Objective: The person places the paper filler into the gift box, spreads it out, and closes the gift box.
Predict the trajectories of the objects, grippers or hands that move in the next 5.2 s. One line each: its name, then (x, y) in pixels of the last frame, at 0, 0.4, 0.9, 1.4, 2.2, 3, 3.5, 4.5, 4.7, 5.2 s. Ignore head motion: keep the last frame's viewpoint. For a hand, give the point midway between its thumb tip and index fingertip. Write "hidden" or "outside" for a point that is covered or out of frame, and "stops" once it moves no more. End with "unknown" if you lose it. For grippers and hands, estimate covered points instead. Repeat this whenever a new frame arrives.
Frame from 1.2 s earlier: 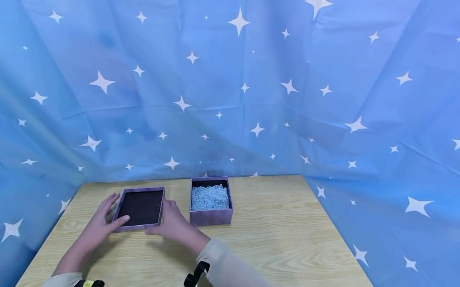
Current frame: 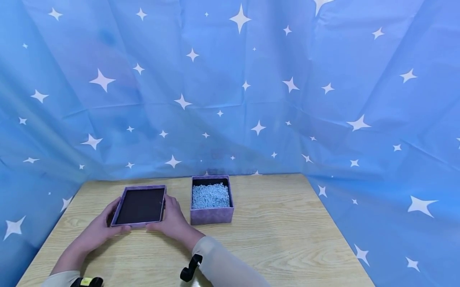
purple gift box lid with ribbon bow: (140, 206) (138, 199) (142, 191) (159, 191) (191, 193) (211, 195) stops
left hand: (130, 212) (126, 204) (131, 197) (149, 196) (180, 199) (196, 202) (193, 195) (193, 192) stops
right hand: (158, 209) (155, 202) (162, 194) (180, 193) (213, 196) (233, 198) (237, 193) (237, 190) (238, 185) (235, 191)

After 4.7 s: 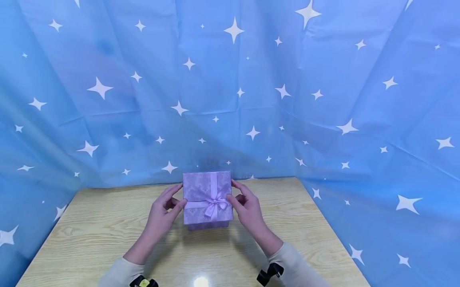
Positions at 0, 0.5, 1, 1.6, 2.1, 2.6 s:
left hand: (190, 193) (189, 193) (195, 203) (197, 199) stops
right hand: (234, 188) (232, 195) (231, 200) (230, 196) stops

